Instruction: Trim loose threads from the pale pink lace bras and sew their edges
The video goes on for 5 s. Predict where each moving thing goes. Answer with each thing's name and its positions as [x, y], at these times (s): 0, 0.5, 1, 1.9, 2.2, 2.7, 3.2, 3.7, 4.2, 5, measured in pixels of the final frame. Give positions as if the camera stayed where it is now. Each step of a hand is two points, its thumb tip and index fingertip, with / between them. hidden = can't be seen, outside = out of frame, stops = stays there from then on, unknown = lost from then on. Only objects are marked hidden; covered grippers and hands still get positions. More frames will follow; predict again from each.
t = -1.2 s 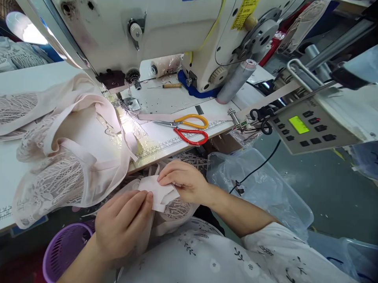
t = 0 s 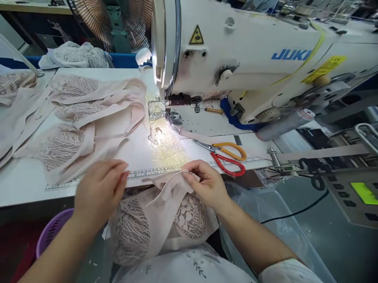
pale pink lace bra: [161, 220] [157, 221] [155, 213] [158, 207] [163, 204] [162, 203] [162, 204] [159, 205] [161, 204] [156, 209]
left hand: [126, 171]/[129, 164] [132, 179]/[130, 175] [131, 182]/[132, 180] [134, 195]/[140, 183] [133, 197]/[139, 182] [132, 195]/[141, 179] [132, 196]/[141, 180] [135, 198]/[140, 183] [132, 197]/[141, 181] [131, 193]/[139, 183]
right hand: [184, 174]/[184, 173] [171, 180]/[169, 184] [171, 178]/[171, 184] [177, 176]/[172, 179] [179, 173]/[176, 178] [176, 173]/[169, 173] [175, 172]/[173, 174] [173, 174]/[168, 173] [175, 174]/[171, 174] [176, 176]/[170, 176]

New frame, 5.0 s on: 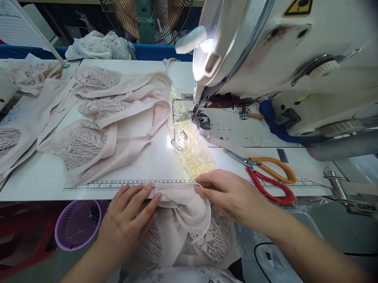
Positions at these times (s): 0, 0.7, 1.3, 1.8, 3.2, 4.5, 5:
pale pink lace bra: [180, 232] [185, 227] [186, 225] [205, 255] outside outside outside
red and orange handled scissors: [260, 171] [260, 171] [260, 171] [260, 171] outside [236, 258] [272, 175]
left hand: [150, 205]/[160, 196] [151, 206]/[160, 194] [150, 206]/[163, 192] [167, 235]/[178, 201] [213, 262]/[202, 263] [201, 263]/[191, 262] [206, 242]/[198, 236]
right hand: [205, 194]/[196, 191] [204, 189]/[197, 187] [206, 190]/[200, 190] [212, 195]/[211, 192] outside outside [275, 191]/[294, 197]

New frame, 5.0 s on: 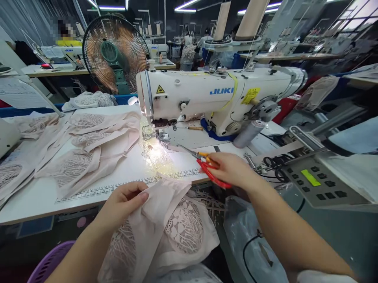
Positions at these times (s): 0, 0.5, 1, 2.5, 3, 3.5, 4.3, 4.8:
pale pink lace bra: [159, 232] [158, 233] [162, 210] [144, 225] [139, 227] [137, 224] [142, 220] [145, 216]
red and orange handled scissors: [206, 163] [200, 142] stops
small flat dark gray piece: [217, 149] [217, 149] [217, 149] hidden [120, 184] [120, 186] [125, 181] [129, 178]
left hand: [149, 194]/[149, 198] [165, 186]/[164, 190] [147, 176]/[143, 171] [127, 203]/[125, 189] [129, 200]/[124, 186] stops
right hand: [200, 168]/[213, 170] [175, 164]/[176, 164] [183, 164]/[186, 166] unknown

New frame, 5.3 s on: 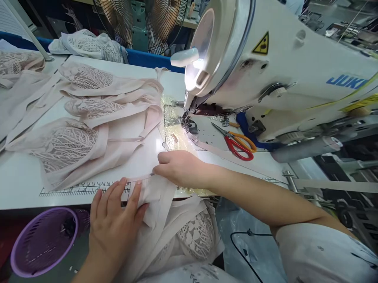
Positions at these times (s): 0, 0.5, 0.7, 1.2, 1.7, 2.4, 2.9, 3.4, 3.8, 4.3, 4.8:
pale pink lace bra: [168, 233] [173, 233] [172, 232] [175, 233] [176, 230] [179, 224] [179, 223] [179, 224] [179, 225] [176, 231] [167, 247]
left hand: [142, 200]/[139, 185] [163, 202]/[155, 183] [162, 199]/[156, 179] [162, 198]/[158, 180] [162, 197]/[159, 178] [166, 194]/[164, 175] [165, 195]/[164, 178] [165, 195]/[164, 177] [164, 195]/[163, 178] [165, 195]/[166, 179] [162, 208]/[162, 190]
right hand: [164, 171]/[160, 175] [154, 171]/[152, 171] [157, 173]/[155, 174] [158, 175]/[158, 178] [171, 170]/[169, 174] [171, 169]/[168, 173] [180, 165]/[177, 169] [183, 163]/[180, 168] [178, 165]/[175, 169] [178, 163]/[174, 165] [157, 179]/[160, 180]

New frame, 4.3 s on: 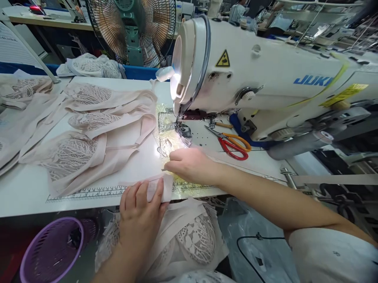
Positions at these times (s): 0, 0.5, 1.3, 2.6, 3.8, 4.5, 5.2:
pale pink lace bra: [171, 232] [163, 249] [157, 256] [178, 244] [198, 244] [190, 244] [185, 244]
small flat dark gray piece: hidden [145, 180] [177, 156] [148, 165] hidden hidden hidden
left hand: [161, 198]/[161, 182] [159, 211]/[157, 193] [157, 214]/[157, 197] [140, 191]/[134, 196] [152, 195]/[154, 198] [153, 193]/[156, 197] [152, 185]/[154, 189]
right hand: [172, 167]/[169, 169] [153, 183]/[156, 184] [175, 163]/[189, 168] [155, 172]/[150, 172] [166, 183]/[166, 187] [163, 191]/[163, 195] [163, 183]/[162, 185]

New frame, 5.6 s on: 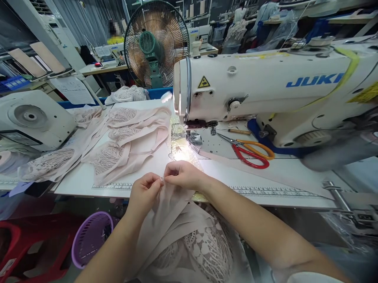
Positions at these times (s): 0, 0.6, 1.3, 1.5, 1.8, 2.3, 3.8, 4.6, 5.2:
pale pink lace bra: [183, 236] [184, 237] [182, 239] [179, 245] [178, 251] [186, 269] [199, 262] [191, 262] [188, 259]
left hand: [160, 182]/[161, 188] [161, 182]/[162, 188] [162, 180]/[159, 184] [161, 182]/[158, 186] [161, 185]/[158, 187] [152, 230]/[154, 220] [193, 230]/[191, 231] [180, 220]/[178, 227] [163, 217]/[151, 215]
right hand: [168, 181]/[167, 181] [165, 180]/[167, 181] [162, 181]/[165, 181] [160, 181]/[164, 182] [161, 188]/[163, 187] [172, 217]/[175, 222] [201, 233]/[199, 234] [200, 241]/[194, 225] [196, 236]/[193, 226]

